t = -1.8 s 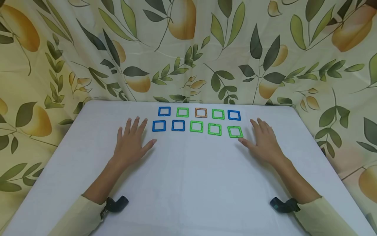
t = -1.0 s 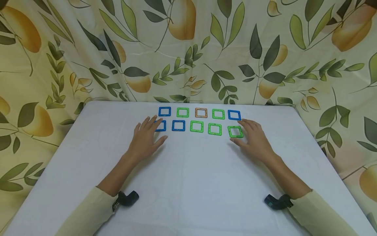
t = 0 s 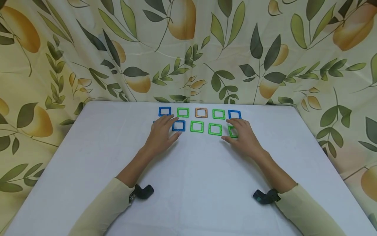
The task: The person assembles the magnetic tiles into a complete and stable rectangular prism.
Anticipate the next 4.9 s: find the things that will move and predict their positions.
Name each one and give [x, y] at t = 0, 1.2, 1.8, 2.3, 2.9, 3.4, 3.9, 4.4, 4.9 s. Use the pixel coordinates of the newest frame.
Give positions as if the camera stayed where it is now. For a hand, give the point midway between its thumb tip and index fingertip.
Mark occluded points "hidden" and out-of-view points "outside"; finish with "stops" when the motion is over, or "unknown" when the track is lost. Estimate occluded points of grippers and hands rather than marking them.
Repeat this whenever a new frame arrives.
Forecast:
left hand: [186, 125] [200, 126] [202, 125] [204, 124] [204, 126] stops
right hand: [231, 129] [225, 128] [222, 127] [220, 127] [220, 128] [218, 129] [216, 130] stops

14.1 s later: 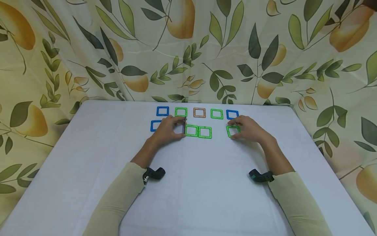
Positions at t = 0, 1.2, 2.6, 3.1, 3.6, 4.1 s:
green square magnetic tile: [234, 131] [227, 131] [223, 125] [221, 126] [210, 126] [203, 129]
right hand: [236, 131] [234, 130] [234, 125] [233, 127] [223, 127] [213, 130]

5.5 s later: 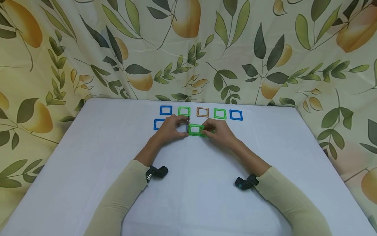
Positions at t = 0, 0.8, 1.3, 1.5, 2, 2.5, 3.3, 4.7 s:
right hand: [208, 131] [208, 135] [208, 135] [207, 135] [209, 135] [218, 129] [234, 120] [244, 115]

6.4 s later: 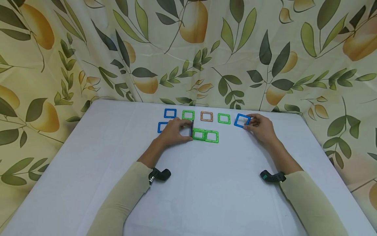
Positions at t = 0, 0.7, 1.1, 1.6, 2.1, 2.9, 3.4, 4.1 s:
blue square magnetic tile: [243, 121] [243, 122] [242, 123] [238, 125] [235, 127] [230, 129] [228, 131] [224, 133]
right hand: [252, 121] [254, 123] [253, 124] [250, 126] [246, 126] [241, 129] [239, 131] [235, 134]

